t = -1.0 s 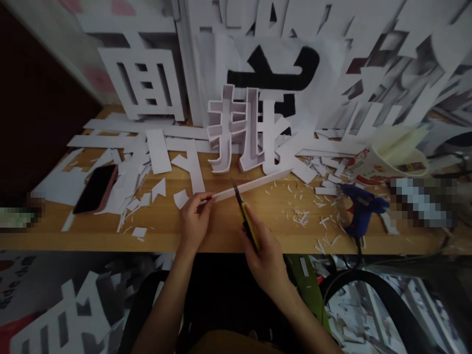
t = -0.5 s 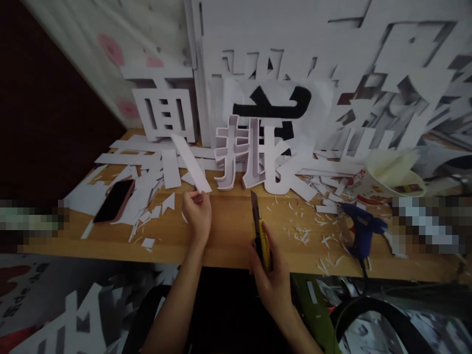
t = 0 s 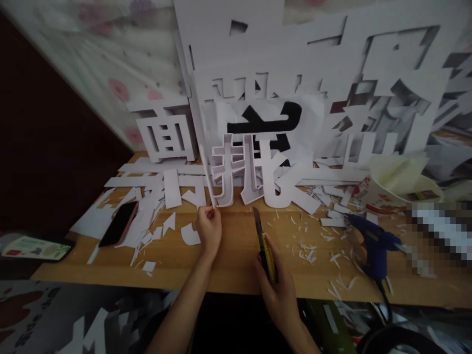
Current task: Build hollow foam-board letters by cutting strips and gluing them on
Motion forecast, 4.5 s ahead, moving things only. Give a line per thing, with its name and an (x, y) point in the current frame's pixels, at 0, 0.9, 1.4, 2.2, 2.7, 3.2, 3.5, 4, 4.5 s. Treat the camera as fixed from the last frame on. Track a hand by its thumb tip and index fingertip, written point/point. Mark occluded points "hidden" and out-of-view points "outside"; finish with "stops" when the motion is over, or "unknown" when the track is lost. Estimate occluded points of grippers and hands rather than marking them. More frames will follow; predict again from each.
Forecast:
yellow utility knife: (265, 250) (270, 239) (271, 240) (272, 242) (277, 219) (245, 202) (245, 200) (241, 205) (259, 224)
long white foam strip: (209, 185) (208, 187) (208, 191) (210, 187) (209, 187) (201, 191) (203, 188) (182, 234) (205, 263)
hollow foam-board character: (246, 170) (246, 170) (246, 170) (246, 170) (246, 170) (240, 187) (244, 189) (224, 213) (231, 227)
left hand: (216, 207)/(213, 210) (215, 199)/(209, 210) (215, 200)/(210, 211) (217, 198)/(211, 213) (217, 197)/(213, 212) (216, 203)/(216, 206) (216, 202)/(221, 205) (219, 237)/(226, 236) (241, 261)/(238, 265)
right hand: (258, 262)/(265, 237) (263, 252)/(271, 229) unknown

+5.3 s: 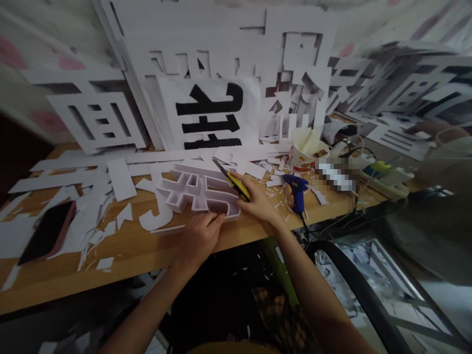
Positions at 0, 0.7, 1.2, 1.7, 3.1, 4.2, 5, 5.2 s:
yellow utility knife: (235, 183) (238, 183) (239, 183) (247, 243) (247, 259) (237, 265) (236, 264) (234, 261)
long white foam strip: (190, 225) (192, 228) (193, 228) hidden (181, 239) (178, 248) stops
right hand: (240, 202)/(228, 173) (238, 200)/(232, 172) (237, 198)/(235, 171) (248, 256)/(242, 227) (256, 279)/(239, 248) (246, 287)/(230, 259) stops

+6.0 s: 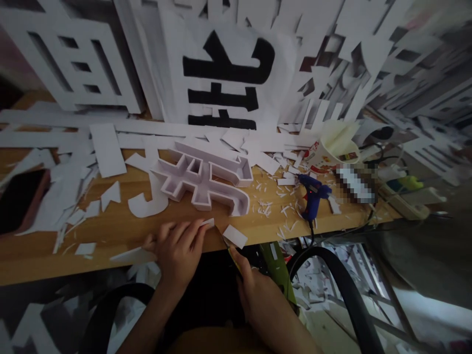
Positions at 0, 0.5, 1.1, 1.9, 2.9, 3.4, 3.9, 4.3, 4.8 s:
yellow utility knife: (233, 257) (257, 256) (271, 191) (271, 189) (270, 191) (277, 193) hidden hidden hidden
long white foam strip: (159, 245) (126, 237) (85, 190) stops
hollow foam-board character: (204, 178) (204, 178) (204, 178) (204, 178) (204, 178) (204, 178) (203, 174) (219, 172) (211, 159)
small white foam rectangle: (235, 236) (235, 236) (235, 236) (241, 215) (238, 213) (244, 221) (202, 221) (198, 211) (179, 198)
left hand: (203, 224)/(203, 222) (180, 220)/(163, 235) (186, 219)/(185, 216) (238, 217)/(245, 214) (240, 212)/(247, 199) (238, 219)/(251, 208) (199, 219)/(192, 196) (191, 205)/(191, 181) (168, 192)/(163, 182)
right hand: (245, 281)/(229, 252) (254, 272)/(244, 246) (273, 201)/(277, 190) (275, 203)/(274, 199) (275, 204)/(274, 199) (277, 203)/(270, 201) (235, 153)/(239, 156) (254, 176)/(258, 176) (255, 182)/(251, 186)

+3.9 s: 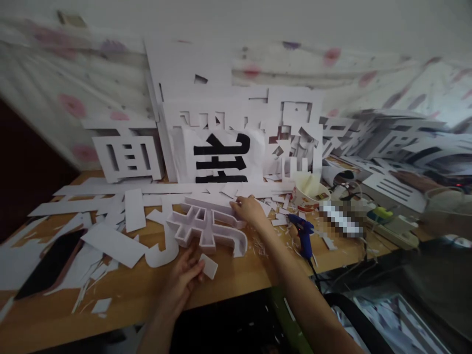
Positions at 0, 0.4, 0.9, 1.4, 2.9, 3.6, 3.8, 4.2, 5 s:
yellow utility knife: hidden hidden hidden (276, 227) (266, 242) (263, 259) (263, 263) (266, 263) (277, 243)
hollow foam-board character: (208, 222) (221, 219) (213, 210) stops
small white foam rectangle: (208, 266) (205, 254) (190, 243) (223, 259) (244, 261) (242, 246) (247, 249) (250, 253) (250, 246)
left hand: (206, 262)/(199, 243) (201, 247)/(199, 228) (184, 237)/(179, 231) (221, 248)/(214, 242) (244, 247)/(246, 279) (238, 241)/(236, 271) (242, 242)/(242, 271) (245, 243)/(248, 275) (250, 239)/(248, 270)
right hand: (231, 202)/(235, 205) (248, 220)/(251, 220) (249, 225)/(247, 228) (277, 240)/(275, 229) (251, 248)/(249, 256) (263, 264)/(261, 272) (260, 265)/(263, 275) (265, 268)/(264, 274) (280, 242)/(271, 255)

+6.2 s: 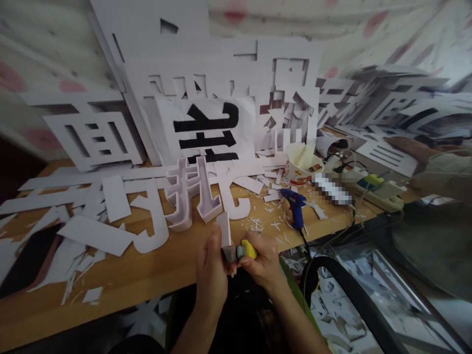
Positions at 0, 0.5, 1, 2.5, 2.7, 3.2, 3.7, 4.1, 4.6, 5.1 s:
yellow utility knife: (246, 251) (243, 249) (251, 242) (235, 223) (235, 215) (242, 224) (243, 228) (250, 234) (255, 219) (248, 237)
small white foam rectangle: (224, 233) (225, 234) (233, 228) (221, 227) (220, 225) (214, 231) (225, 251) (227, 239) (228, 235) (228, 232)
left hand: (218, 221)/(226, 250) (220, 224)/(227, 258) (232, 220)/(230, 256) (213, 219)/(223, 258) (211, 219)/(222, 254) (206, 226)/(217, 259) (219, 247)/(228, 288) (218, 230)/(226, 257) (224, 231)/(231, 264) (224, 224)/(230, 255)
right hand: (240, 261)/(246, 258) (237, 261)/(242, 258) (246, 250)/(247, 250) (233, 225)/(241, 235) (231, 219)/(241, 231) (243, 225)/(241, 236) (239, 229)/(244, 237) (256, 238)/(247, 246) (260, 222)/(251, 234) (244, 243)/(248, 245)

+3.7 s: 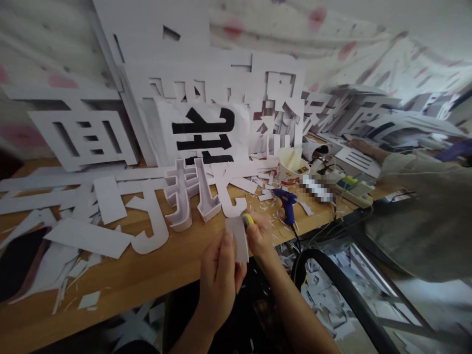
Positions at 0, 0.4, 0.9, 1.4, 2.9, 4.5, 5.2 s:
yellow utility knife: (248, 221) (254, 226) (256, 214) (252, 230) (247, 242) (250, 239) (253, 209)
small white foam rectangle: (237, 240) (236, 230) (236, 227) (236, 225) (225, 224) (232, 228) (244, 231)
left hand: (233, 235)/(240, 272) (229, 222)/(234, 247) (235, 222)/(239, 253) (234, 217)/(237, 246) (220, 218)/(228, 249) (224, 220)/(232, 258) (236, 216)/(245, 255)
right hand: (247, 221)/(247, 230) (262, 228)/(250, 238) (262, 215)/(252, 228) (251, 234)/(250, 238) (247, 251)/(244, 247) (248, 249)/(247, 248) (254, 211)/(255, 229)

